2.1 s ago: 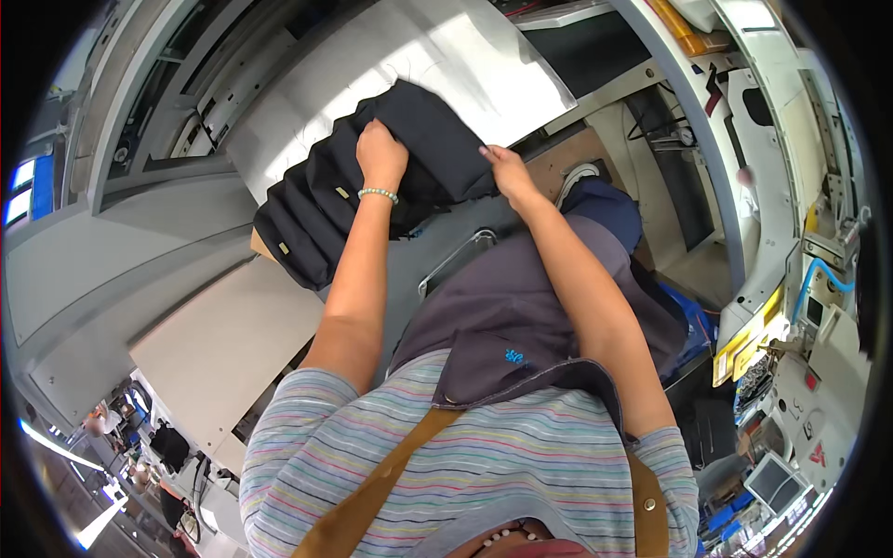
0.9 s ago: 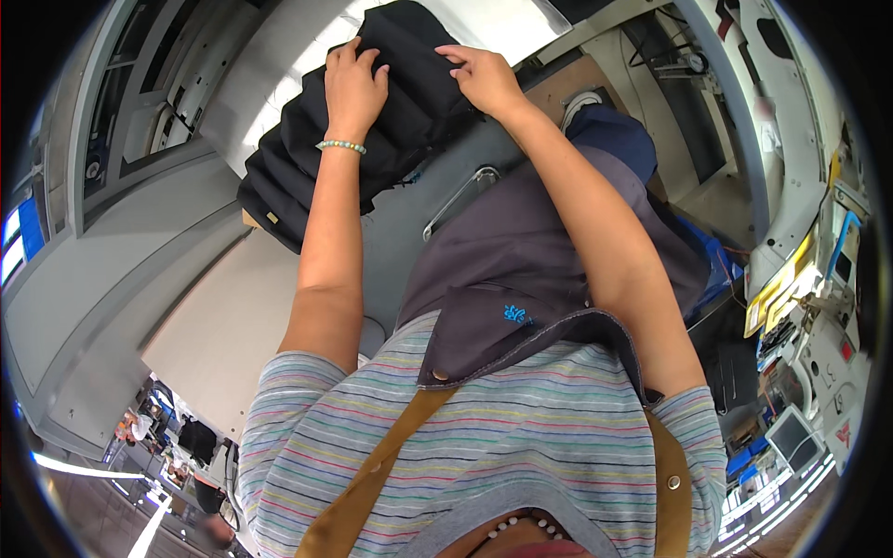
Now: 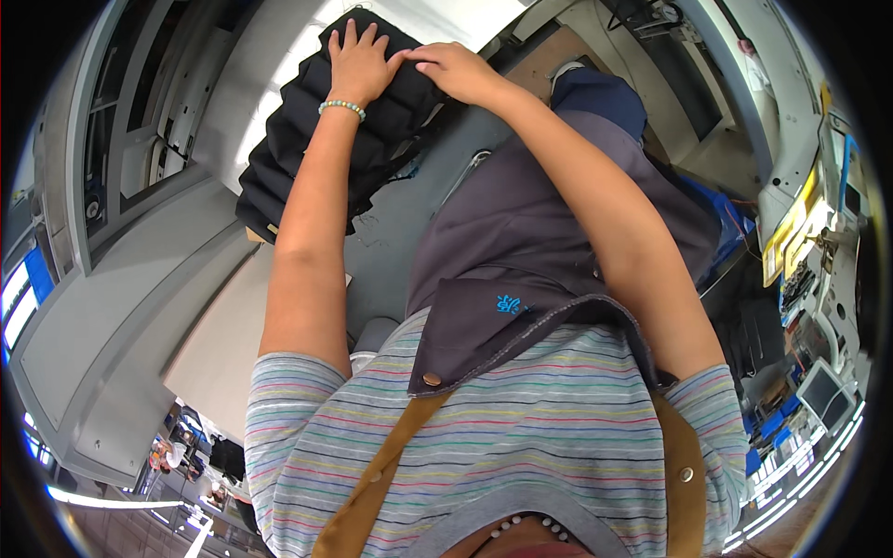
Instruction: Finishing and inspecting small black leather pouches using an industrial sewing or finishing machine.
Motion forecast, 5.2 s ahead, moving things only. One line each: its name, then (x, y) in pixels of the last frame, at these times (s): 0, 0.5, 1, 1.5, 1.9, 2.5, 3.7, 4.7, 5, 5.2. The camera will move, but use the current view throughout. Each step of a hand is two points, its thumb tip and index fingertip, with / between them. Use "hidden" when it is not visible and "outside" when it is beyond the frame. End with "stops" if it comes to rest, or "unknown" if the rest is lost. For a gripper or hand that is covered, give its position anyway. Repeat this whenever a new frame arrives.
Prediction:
black zippered pouch: (386, 56) (412, 67) (405, 57) (405, 57) (405, 57) (405, 57) (378, 61) (457, 112) stops
left hand: (401, 55)/(381, 34) (399, 27)/(391, 11) (649, 528)/(675, 522) (654, 416)/(675, 408) (367, 114)/(377, 92) (355, 120)/(358, 110) (343, 56)/(350, 58) (444, 152)/(457, 118) (557, 187)/(567, 175) (578, 180)/(585, 173)
right hand: (418, 68)/(405, 59) (721, 233)/(716, 217) (712, 324)/(716, 313) (735, 395)/(743, 393) (723, 383)/(730, 382) (715, 387)/(717, 387) (716, 381)/(719, 382) (721, 381)/(728, 378) (725, 397)/(727, 395) (731, 413)/(734, 412)

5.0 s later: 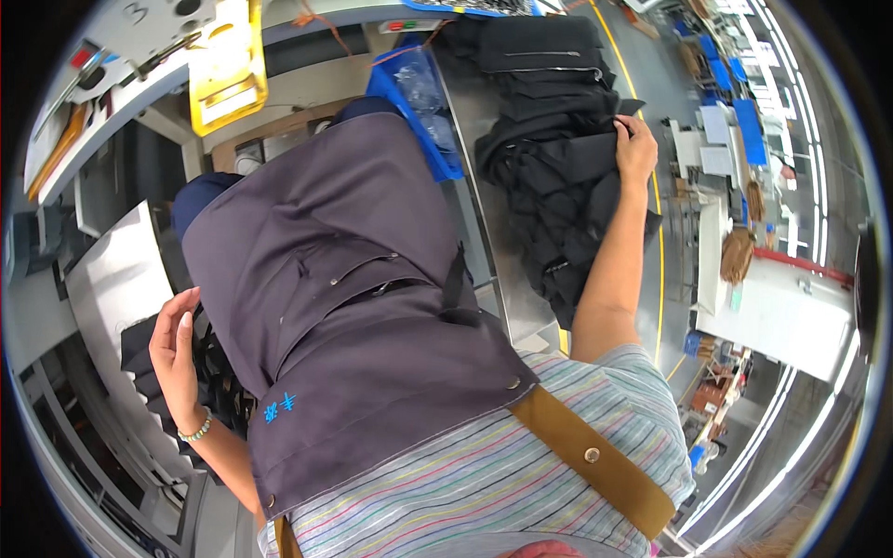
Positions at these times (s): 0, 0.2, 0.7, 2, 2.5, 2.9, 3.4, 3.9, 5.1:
black zippered pouch: hidden hidden hidden (295, 238) (305, 179) (287, 200) (285, 228) (308, 240) (320, 230)
black zippered pouch: (589, 117) (607, 117) (504, 161) (527, 237) (444, 228) (433, 208) (407, 218) (409, 240) (397, 238)
left hand: (191, 312)/(196, 292) (200, 285)/(207, 269) (324, 231)/(334, 193) (150, 336)/(112, 297) (230, 262)/(234, 240) (241, 272)/(250, 260) (281, 290)/(288, 273) (295, 293)/(305, 268) (291, 313)/(305, 290)
right hand: (619, 122)/(619, 118) (641, 120)/(642, 115) (517, 141)/(497, 128) (557, 252)/(563, 243) (512, 240)/(484, 228) (468, 207)/(457, 192) (369, 165)/(368, 134) (350, 178)/(353, 161) (351, 160)/(363, 159)

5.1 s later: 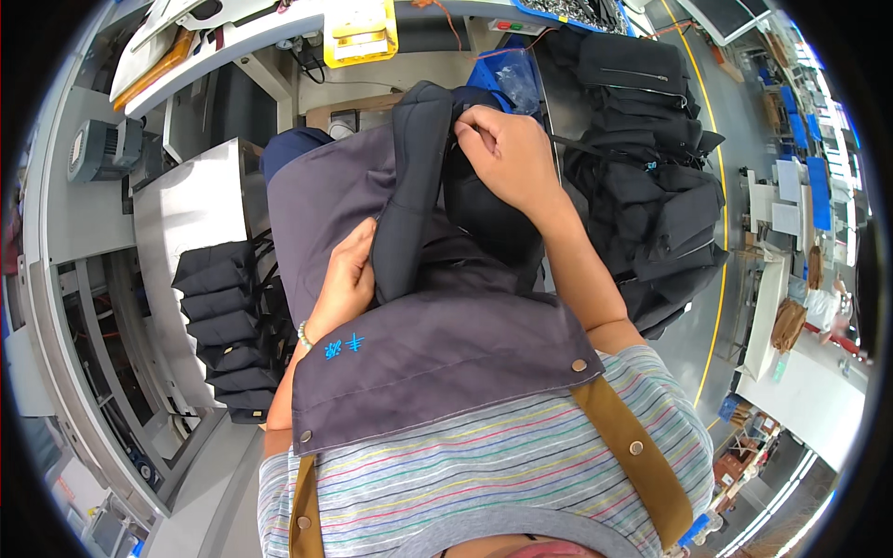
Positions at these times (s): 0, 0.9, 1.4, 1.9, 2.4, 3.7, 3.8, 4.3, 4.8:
black zippered pouch: (414, 188) (414, 196) (418, 196) (392, 219) (384, 218) (167, 195) (164, 190) (366, 181) (359, 177)
black zippered pouch: (488, 206) (499, 209) (510, 213) (509, 201) (518, 197) (685, 162) (685, 163) (682, 152) (682, 152)
left hand: (367, 260)/(387, 240) (377, 262)/(395, 246) (384, 265)/(399, 260) (349, 265)/(359, 246) (331, 266)/(350, 259) (128, 245)/(133, 210) (126, 239)/(131, 202) (363, 220)/(390, 199) (347, 241)/(331, 225)
right hand: (459, 126)/(469, 130) (497, 122)/(492, 141) (498, 116)/(501, 141) (534, 102)/(543, 145) (549, 112)/(516, 113) (724, 210)/(717, 205) (726, 210)/(719, 206) (536, 202)/(515, 190) (367, 332)/(357, 301)

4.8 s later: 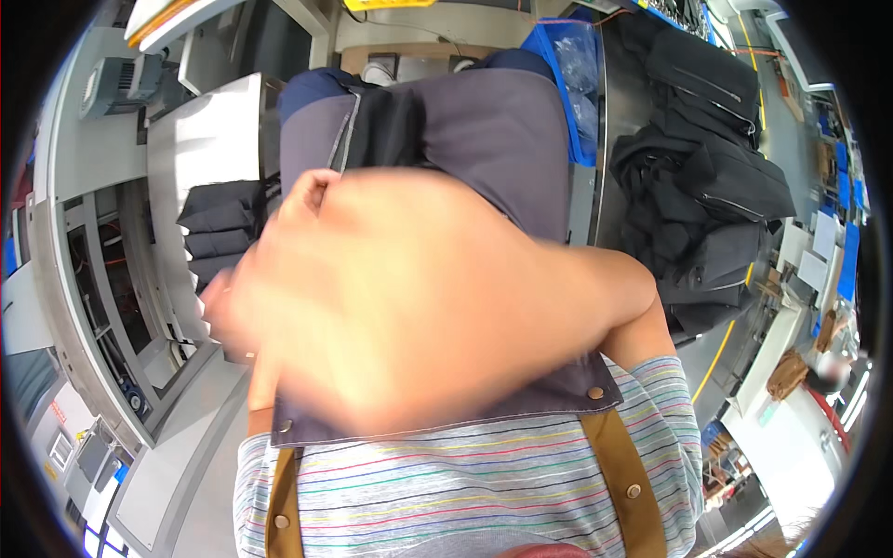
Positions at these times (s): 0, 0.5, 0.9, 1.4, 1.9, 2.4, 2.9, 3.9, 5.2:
black zippered pouch: (380, 133) (366, 191) (333, 231) (357, 233) (396, 185) (474, 225) (426, 151) (355, 191) (378, 145)
left hand: (357, 201)/(341, 181) (315, 143)/(320, 165) (416, 209)/(359, 174) (432, 175)/(372, 151) (397, 92)/(401, 109) (458, 265)/(488, 267) (375, 85)/(392, 97) (372, 143)/(343, 140) (368, 72)/(365, 80)
right hand: (353, 328)/(345, 290) (401, 145)/(379, 136) (396, 211)/(390, 206) (354, 218)/(344, 225) (445, 128)/(448, 142) (381, 173)/(428, 162) (429, 54)/(449, 81) (376, 207)/(370, 211) outside

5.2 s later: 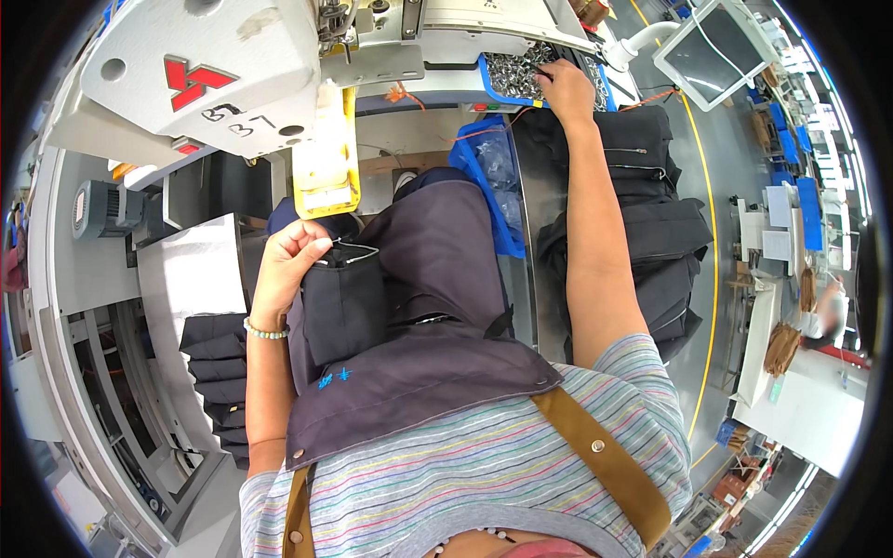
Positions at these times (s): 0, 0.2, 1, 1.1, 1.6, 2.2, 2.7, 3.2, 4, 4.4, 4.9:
black zippered pouch: (343, 300) (345, 300) (347, 323) (349, 323) (352, 322) (358, 316) (360, 313) (362, 319) (341, 318) (342, 327) (358, 302)
short black strap: hidden (559, 61) (404, 210) (416, 202) (417, 193) (407, 197) (373, 218) (372, 215) (454, 66) hidden hidden
small metal D-ring: (539, 71) (516, 90) (364, 247) (354, 242) (344, 228) (353, 219) (366, 221) (360, 218) hidden hidden hidden
left hand: (325, 240)/(324, 247) (320, 236)/(327, 245) (358, 241)/(363, 251) (350, 239)/(358, 247) (342, 230)/(355, 226) (342, 217)/(359, 220) (343, 216)/(358, 223) (343, 227)/(354, 250) (332, 219)/(342, 245) (343, 254)/(343, 274) (348, 234)/(338, 204)
right hand: (539, 77)/(539, 70) (550, 70)/(554, 70) (403, 195)/(397, 219) (424, 177)/(405, 198) (434, 173)/(408, 187) (426, 189)/(399, 197) (411, 201)/(380, 210) (385, 212)/(362, 214) (446, 75)/(434, 64) (390, 70)/(377, 68) (377, 85)/(363, 84)

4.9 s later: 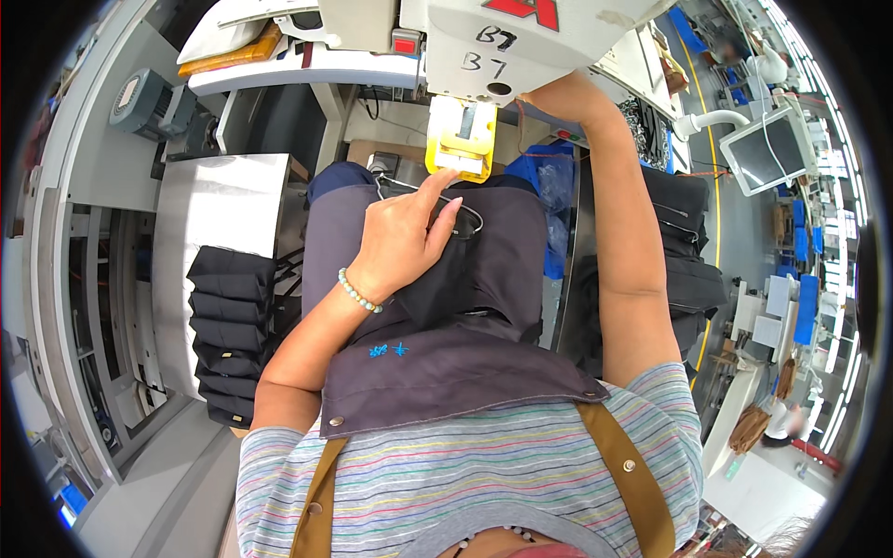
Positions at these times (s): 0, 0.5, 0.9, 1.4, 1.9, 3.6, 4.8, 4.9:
black zippered pouch: (441, 272) (444, 261) (430, 258) (429, 255) (429, 272) (456, 265) (499, 305) (492, 293)
left hand: (451, 205)/(454, 174) (449, 189)/(450, 155) (437, 186)/(447, 154) (433, 185)/(442, 155) (419, 182)/(428, 181) (456, 258)/(484, 243) (478, 285)/(503, 283) (465, 272)/(481, 270)
right hand: (515, 84)/(498, 77) (507, 98)/(494, 78) (496, 153)/(480, 137) (486, 155)/(472, 138) (464, 226)/(445, 206) (763, 306)/(682, 227) (442, 249)/(475, 248) (455, 230)/(486, 235)

